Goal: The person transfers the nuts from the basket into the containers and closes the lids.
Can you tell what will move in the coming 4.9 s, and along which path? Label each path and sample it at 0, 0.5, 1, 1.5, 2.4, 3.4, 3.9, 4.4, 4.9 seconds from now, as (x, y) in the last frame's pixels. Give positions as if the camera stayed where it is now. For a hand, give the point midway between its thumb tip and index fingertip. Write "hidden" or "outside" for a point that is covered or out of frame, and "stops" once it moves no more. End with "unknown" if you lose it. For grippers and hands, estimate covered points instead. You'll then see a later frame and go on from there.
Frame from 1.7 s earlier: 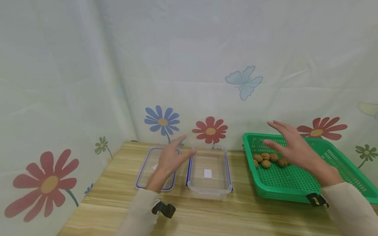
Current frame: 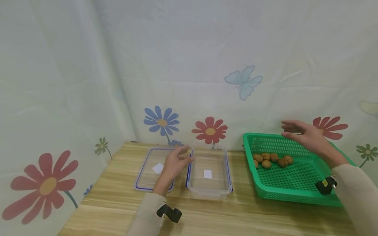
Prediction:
brown walnut: (288, 160) (288, 160) (288, 160) (288, 160) (288, 160) (289, 159) (285, 151) (276, 142) (265, 138)
right hand: (276, 128) (274, 131) (275, 138) (275, 143) (280, 150) (282, 156) (280, 148) (269, 142) (259, 136)

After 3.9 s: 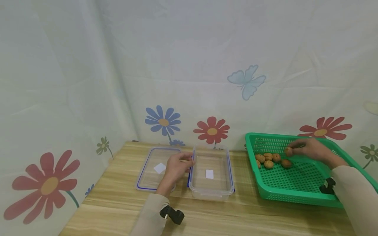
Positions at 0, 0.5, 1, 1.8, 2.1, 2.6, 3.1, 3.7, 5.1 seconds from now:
brown walnut: (288, 151) (279, 143) (268, 138) (246, 141) (237, 143) (225, 149) (215, 156) (207, 164) (200, 183)
right hand: (282, 149) (272, 142) (262, 137) (242, 140) (234, 142) (223, 147) (212, 154) (203, 162) (195, 181)

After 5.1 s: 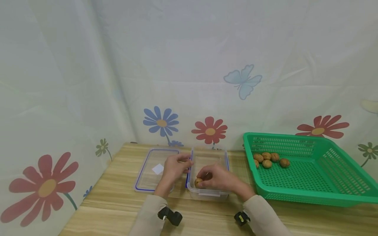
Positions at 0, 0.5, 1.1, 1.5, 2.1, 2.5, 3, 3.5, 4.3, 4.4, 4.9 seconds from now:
brown walnut: (285, 163) (285, 163) (285, 163) (285, 163) (285, 163) (285, 163) (285, 163) (282, 162) (276, 150) (273, 148) (258, 142)
right hand: (193, 181) (194, 181) (204, 162) (229, 146) (264, 135) (271, 145) (276, 155) (278, 159) (270, 147) (267, 145) (254, 141)

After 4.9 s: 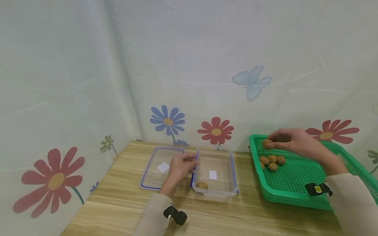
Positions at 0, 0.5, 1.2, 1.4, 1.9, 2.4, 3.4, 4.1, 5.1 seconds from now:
brown walnut: (268, 144) (247, 150) (221, 169) (218, 173) (215, 181) (213, 185) (227, 191) stops
right hand: (262, 143) (243, 148) (217, 166) (213, 171) (210, 178) (208, 183) (231, 157) (266, 138) (275, 154)

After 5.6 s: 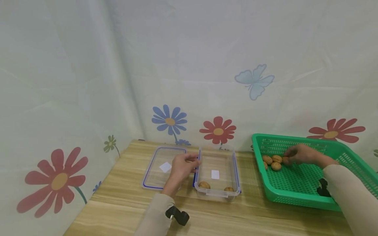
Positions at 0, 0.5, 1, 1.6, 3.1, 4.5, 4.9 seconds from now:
brown walnut: (287, 160) (281, 148) (264, 141) (241, 154) (219, 184) (219, 190) (219, 190)
right hand: (280, 158) (273, 146) (257, 140) (235, 154) (212, 182) (240, 151) (261, 140)

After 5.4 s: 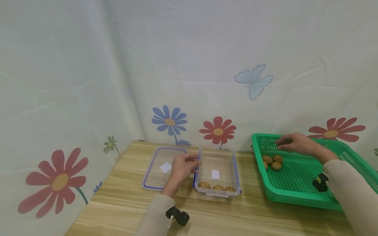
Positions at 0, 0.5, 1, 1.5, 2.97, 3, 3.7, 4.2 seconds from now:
brown walnut: (278, 159) (278, 159) (278, 159) (278, 159) (260, 141) (259, 141) (236, 150) (226, 157)
right hand: (271, 145) (275, 153) (274, 157) (273, 157) (256, 141) (255, 141) (233, 149) (223, 155)

